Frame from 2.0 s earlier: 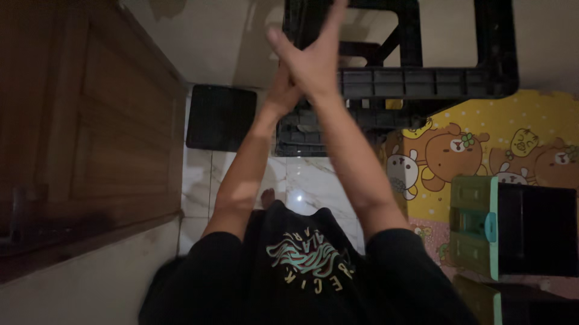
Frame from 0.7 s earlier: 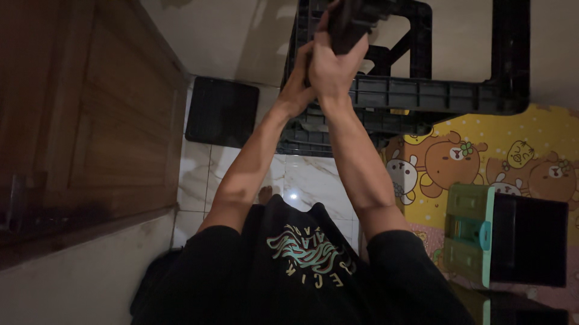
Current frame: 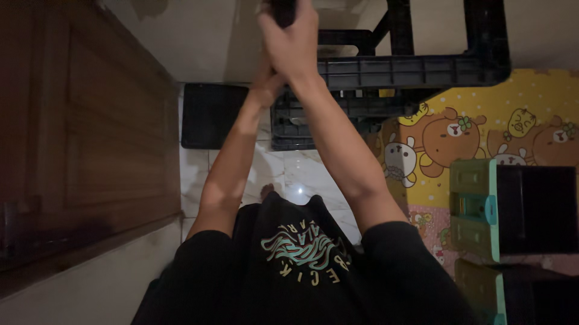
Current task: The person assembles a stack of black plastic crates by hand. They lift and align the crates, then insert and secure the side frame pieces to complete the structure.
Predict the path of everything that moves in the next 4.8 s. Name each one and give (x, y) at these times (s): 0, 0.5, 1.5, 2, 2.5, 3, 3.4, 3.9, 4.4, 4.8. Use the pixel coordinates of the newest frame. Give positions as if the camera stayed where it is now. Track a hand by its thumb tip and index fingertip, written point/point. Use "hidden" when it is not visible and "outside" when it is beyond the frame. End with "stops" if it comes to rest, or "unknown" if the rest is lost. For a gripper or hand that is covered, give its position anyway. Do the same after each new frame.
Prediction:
black plastic stacked crate frame: (375, 65) (347, 64) (347, 65) (318, 90) (293, 93) (291, 95) (287, 100) (288, 99) stops
left hand: (296, 70)/(289, 35) (270, 74)/(243, 41) (436, 99)/(438, 91) (399, 106)/(409, 104) (375, 115)/(375, 119) (374, 105)/(384, 100) (375, 106)/(375, 95) (381, 107)/(391, 98) (384, 104)/(384, 95) (384, 102)/(383, 92)
right hand: (264, 11)/(271, 0) (339, 64)/(350, 44) (498, 81)/(473, 63) (445, 91)/(424, 75) (411, 99)/(406, 80) (406, 77)/(390, 77) (400, 77)/(386, 77) (405, 77)/(394, 84) (406, 76)/(401, 76) (406, 80)/(380, 80)

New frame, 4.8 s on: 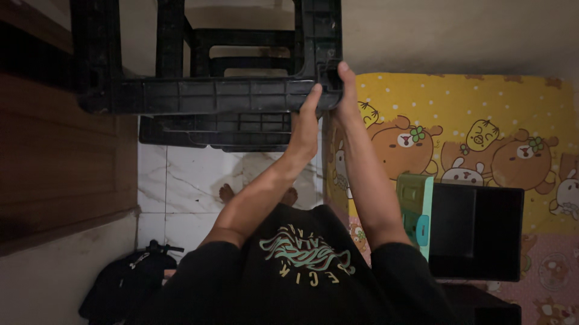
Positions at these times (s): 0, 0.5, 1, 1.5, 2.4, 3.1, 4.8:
black plastic stacked crate frame: (219, 74) (216, 72) (231, 70) (278, 58) (339, 68) (298, 111) (274, 134)
left hand: (317, 90)/(320, 79) (316, 86)/(316, 79) (328, 84)/(326, 77) (322, 115)/(326, 112) (259, 108)/(253, 73) (250, 128)/(264, 122) unknown
right hand: (345, 68)/(322, 66) (342, 63)/(328, 61) (356, 56)/(331, 55) (332, 118)/(335, 115) (296, 111)/(308, 110) (319, 132)/(325, 125) (336, 178)/(337, 178)

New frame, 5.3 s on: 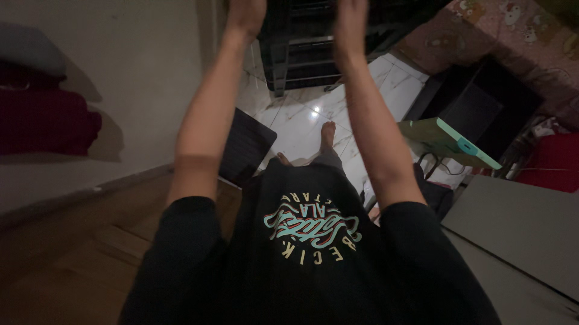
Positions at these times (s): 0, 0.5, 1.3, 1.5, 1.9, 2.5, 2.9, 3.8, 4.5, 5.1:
black plastic stacked crate frame: (330, 34) (341, 27) outside outside outside outside outside outside outside outside

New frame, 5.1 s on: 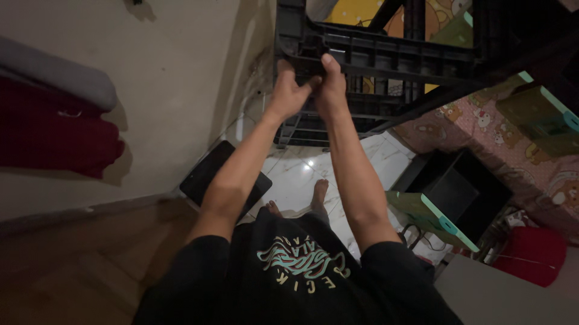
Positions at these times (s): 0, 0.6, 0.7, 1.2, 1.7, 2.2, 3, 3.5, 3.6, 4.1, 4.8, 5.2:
black plastic stacked crate frame: (380, 70) (380, 73) (378, 71) (376, 66) (351, 67) (315, 77) (273, 65) (260, 67) (259, 69) (276, 61) (297, 18) (301, 11)
left hand: (318, 79)/(303, 57) (295, 48)/(306, 54) (292, 49)/(307, 54) (287, 46)/(308, 53) (253, 36)/(256, 24) (200, 15)/outside (345, 101)/(295, 73) (304, 82)/(259, 65) (302, 78)/(258, 66) (297, 56)/(257, 44) (299, 39)/(266, 28) (305, 30)/(270, 21)
right hand: (329, 58)/(314, 55) (335, 50)/(312, 48) (331, 50)/(308, 50) (322, 51)/(302, 48) (314, 73)/(318, 67) (431, 89)/(434, 76) (316, 62)/(301, 53) (268, 69)/(255, 52) (262, 69)/(249, 52) (258, 19)/(253, 26) outside/(252, 0) outside

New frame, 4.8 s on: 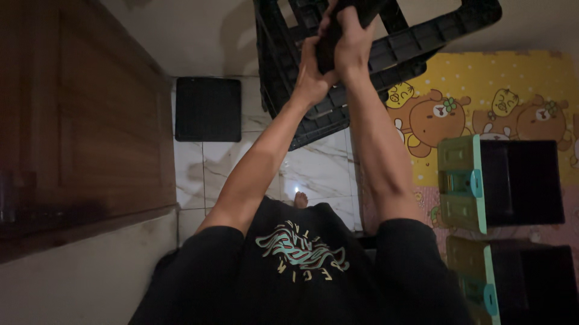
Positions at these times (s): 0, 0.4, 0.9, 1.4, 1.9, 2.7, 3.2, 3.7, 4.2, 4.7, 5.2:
black plastic stacked crate frame: (353, 54) (359, 52) (360, 52) (359, 48) (355, 52) (352, 56) (348, 58) (343, 61) (344, 54) (345, 48) (350, 53)
left hand: (342, 70)/(326, 41) (351, 68)/(333, 40) (348, 71)/(330, 37) (343, 71)/(324, 39) (340, 69)/(318, 29) (342, 82)/(324, 48) (333, 85)/(318, 55) (321, 82)/(305, 52) (320, 84)/(302, 52) (318, 81)/(300, 47) (322, 70)/(307, 48)
right hand: (342, 12)/(335, 12) (347, 16)/(342, 14) (350, 9)/(343, 7) (340, 19)/(333, 16) (336, 15)/(330, 15) (390, 69)/(368, 66) (349, 68)/(348, 57) (334, 69)/(326, 65) (356, 61)/(350, 45) (357, 56)/(344, 45) (306, 72)/(327, 35)

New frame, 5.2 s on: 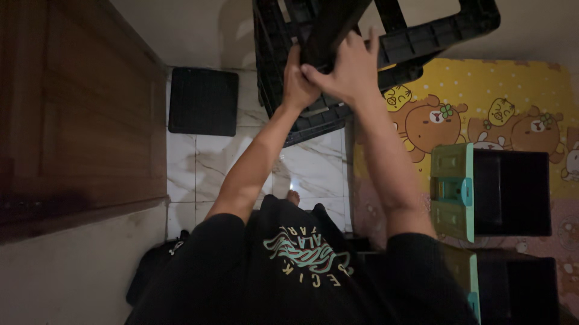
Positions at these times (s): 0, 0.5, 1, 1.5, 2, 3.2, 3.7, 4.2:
black plastic stacked crate frame: (353, 54) (346, 56) (348, 55) (350, 58) (319, 64) (312, 72) (289, 91) (280, 94)
left hand: (323, 69)/(309, 46) (316, 80)/(308, 48) (315, 81)/(306, 49) (309, 76)/(300, 46) (237, 71)/(232, 51) (426, 85)/(435, 68) (384, 91)/(384, 74) (370, 88)/(379, 78)
right hand: (308, 70)/(331, 33) (306, 73)/(308, 14) (309, 75)/(307, 16) (315, 72)/(331, 28) (455, 67)/(449, 52) (455, 90)/(436, 83) (398, 93)/(398, 91) (382, 88)/(383, 77)

